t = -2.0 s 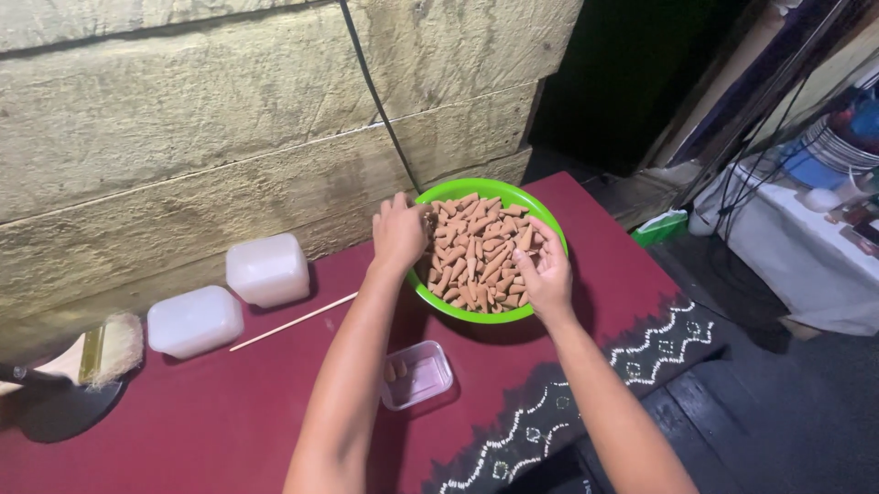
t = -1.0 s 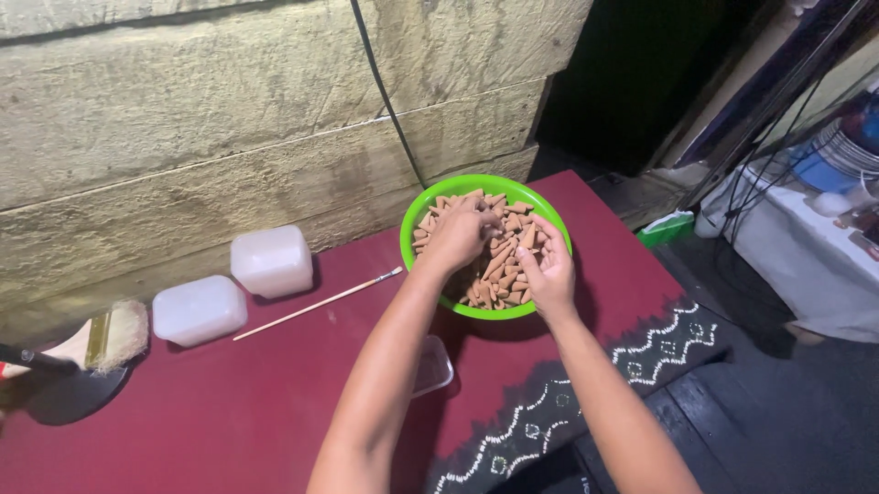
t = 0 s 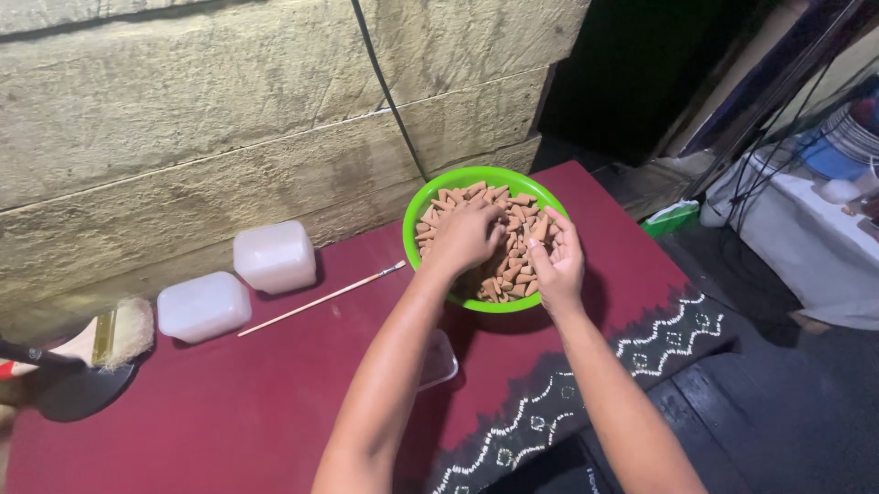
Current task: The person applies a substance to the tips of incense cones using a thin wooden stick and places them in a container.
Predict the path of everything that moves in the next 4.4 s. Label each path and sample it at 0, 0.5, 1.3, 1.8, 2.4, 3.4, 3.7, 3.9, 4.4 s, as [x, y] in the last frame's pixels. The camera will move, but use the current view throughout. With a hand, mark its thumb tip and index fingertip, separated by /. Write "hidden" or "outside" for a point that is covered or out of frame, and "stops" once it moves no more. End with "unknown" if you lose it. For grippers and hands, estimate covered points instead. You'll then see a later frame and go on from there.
brown incense cone: [540, 229] [581, 216] [528, 223] [530, 227] [533, 232] [499, 271] [477, 291] [447, 320] [337, 432]
brown incense cone: hidden hidden [501, 224] [502, 224] [507, 226] [362, 288] [400, 348] hidden hidden
left hand: [503, 229]/[503, 222] [513, 229]/[503, 223] [504, 222]/[510, 218] [506, 222]/[511, 219] [507, 227]/[511, 218] [370, 288]/[369, 279] [402, 333]/[402, 326] [412, 349]/[411, 342] [413, 355]/[408, 349]
right hand: [531, 240]/[549, 206] [528, 241]/[546, 205] [513, 247]/[522, 211] [508, 248]/[517, 213] [510, 252]/[521, 217] [521, 234]/[516, 217] [518, 235]/[513, 229] [506, 248]/[499, 242] [439, 351]/[433, 345]

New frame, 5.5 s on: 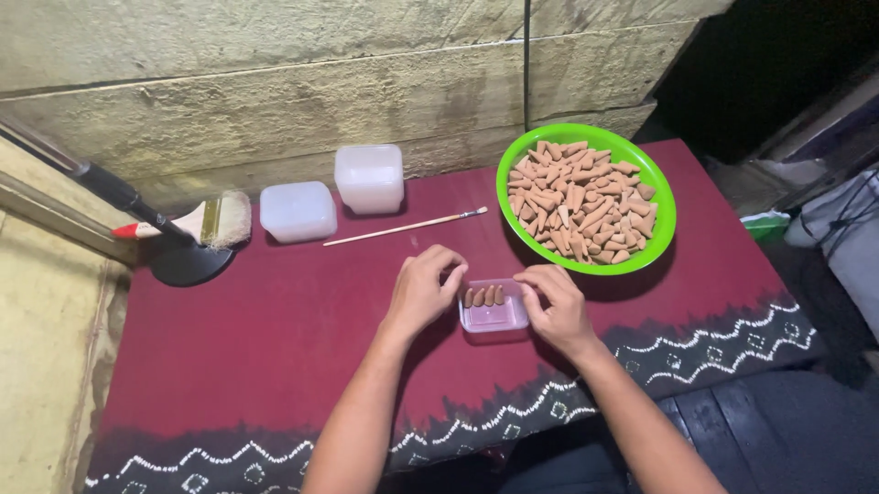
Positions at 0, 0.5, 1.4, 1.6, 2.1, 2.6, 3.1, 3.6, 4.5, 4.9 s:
thin long wooden paintbrush: [405, 228] [405, 228] [404, 239] [406, 242] [624, 156] [731, 198] [724, 204] [732, 207] [426, 373] [409, 363]
small clear open plastic container: [494, 309] [466, 311] [443, 303] stops
left hand: [465, 270]/[465, 267] [363, 249]/[355, 227] [345, 274]/[341, 259] [344, 279]/[348, 256] [430, 191]/[439, 191] [558, 211]/[562, 191] [583, 201]/[572, 196] [588, 193]/[587, 183] [378, 284]/[393, 273] [384, 292]/[400, 281]
right hand: [523, 285]/[513, 278] [473, 339]/[470, 278] [448, 248]/[435, 231] [436, 243]/[424, 228] [562, 169]/[554, 171] [691, 175]/[687, 183] [688, 176]/[683, 169] [681, 180]/[684, 177] [378, 342]/[381, 326] [378, 330]/[373, 310]

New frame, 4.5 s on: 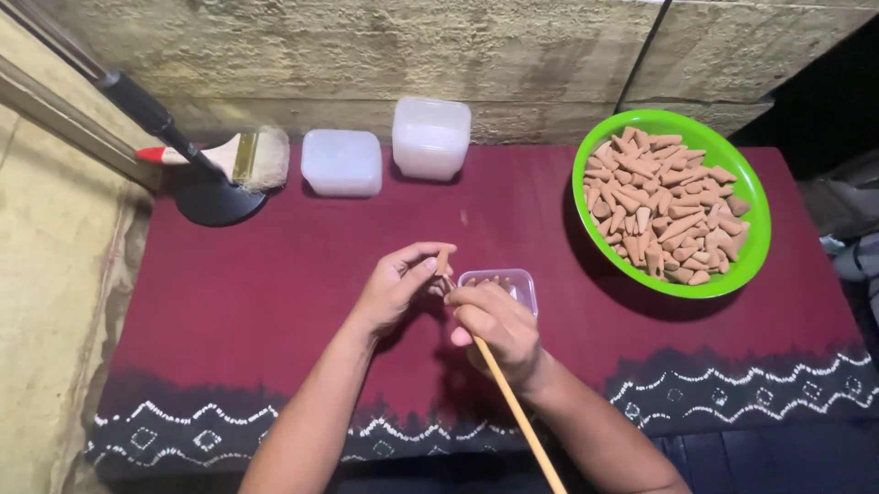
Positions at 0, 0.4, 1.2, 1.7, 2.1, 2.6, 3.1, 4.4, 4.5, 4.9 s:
thin long wooden paintbrush: [505, 391] [496, 384] [496, 379] [499, 383] [486, 389] [496, 379] [505, 377] [495, 381] [506, 378] [490, 385]
right hand: [447, 340]/[447, 318] [451, 329]/[452, 307] [460, 337]/[460, 322] [459, 340]/[460, 323] [449, 352]/[451, 334] [459, 332]/[460, 316] [467, 322]/[466, 309] [459, 332]/[460, 316] [470, 321]/[469, 308] [457, 336]/[458, 320]

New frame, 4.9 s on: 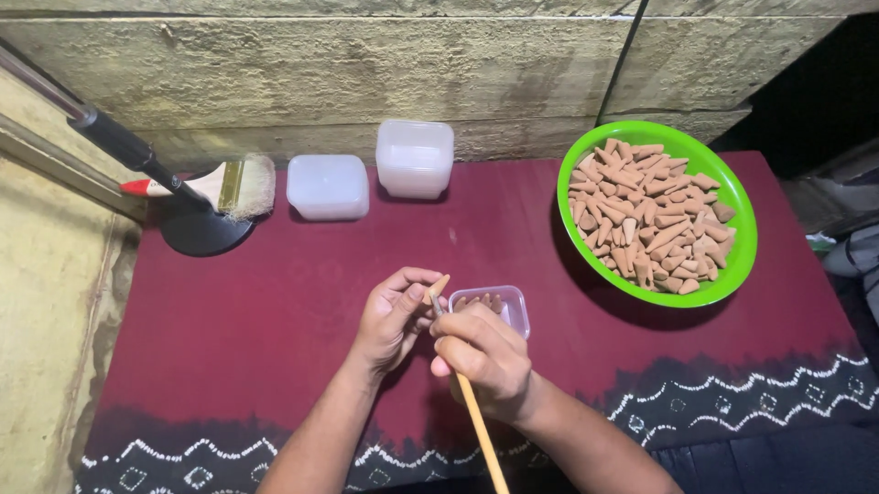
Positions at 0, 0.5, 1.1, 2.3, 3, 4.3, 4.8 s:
thin long wooden paintbrush: [475, 412] [479, 412] [501, 404] [492, 412] [621, 299] [571, 333] [588, 321]
brown incense cone: [435, 288] [434, 290] [437, 291] [436, 289] [423, 267] [420, 259] [416, 260]
left hand: [423, 287]/[438, 279] [421, 289]/[438, 280] [424, 290]/[438, 281] [423, 289]/[437, 280] [413, 269]/[424, 252] [410, 263]/[421, 248] [411, 267]/[416, 251]
right hand: [437, 364]/[439, 347] [441, 365]/[441, 349] [456, 350]/[457, 337] [451, 362]/[450, 342] [510, 278]/[489, 277] [488, 295]/[478, 286] [492, 296]/[479, 289]

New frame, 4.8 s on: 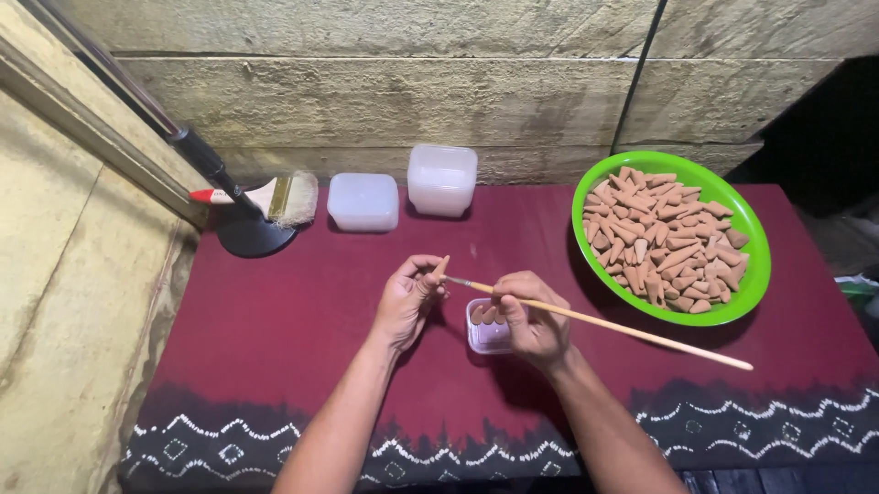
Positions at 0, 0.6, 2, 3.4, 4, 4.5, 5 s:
thin long wooden paintbrush: [593, 321] [569, 352] [573, 326] [593, 279] [596, 279] [602, 282] [605, 277]
right hand: [506, 295]/[495, 289] [498, 305]/[489, 296] [492, 297]/[486, 293] [530, 268]/[514, 271] [532, 268]/[515, 269] [533, 265]/[520, 266] [537, 260]/[523, 264]

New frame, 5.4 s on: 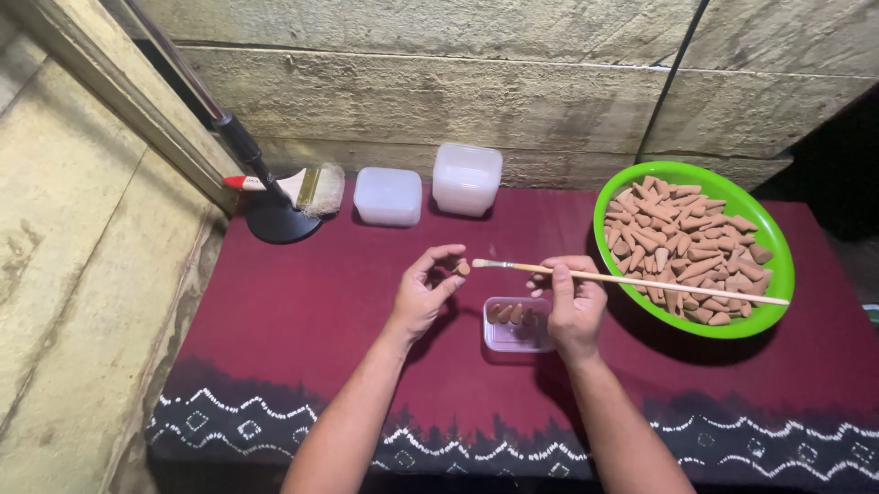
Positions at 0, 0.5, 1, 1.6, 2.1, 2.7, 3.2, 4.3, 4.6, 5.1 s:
thin long wooden paintbrush: [628, 281] [620, 296] [612, 289] [609, 317] [602, 322] [591, 337] [588, 358] [533, 397] [615, 375] [620, 349]
brown incense cone: [463, 268] [458, 263] [457, 262] [455, 259] [457, 262] [454, 261] [460, 263] [474, 286] [472, 281] [469, 276]
left hand: [467, 280]/[465, 250] [462, 272]/[461, 250] [456, 264]/[453, 248] [450, 255]/[449, 254] [449, 253]/[451, 262] [447, 255]/[450, 265] [456, 260]/[453, 261] [473, 288]/[477, 269] [471, 282]/[476, 264] [467, 278]/[473, 259]
right hand: [562, 264]/[546, 267] [550, 267]/[538, 264] [544, 271]/[532, 272] [536, 289]/[526, 286] [531, 286]/[522, 285] [517, 302]/[509, 295] [519, 310]/[514, 300] [499, 364]/[512, 345] [523, 323]/[514, 307] [529, 311]/[512, 297]

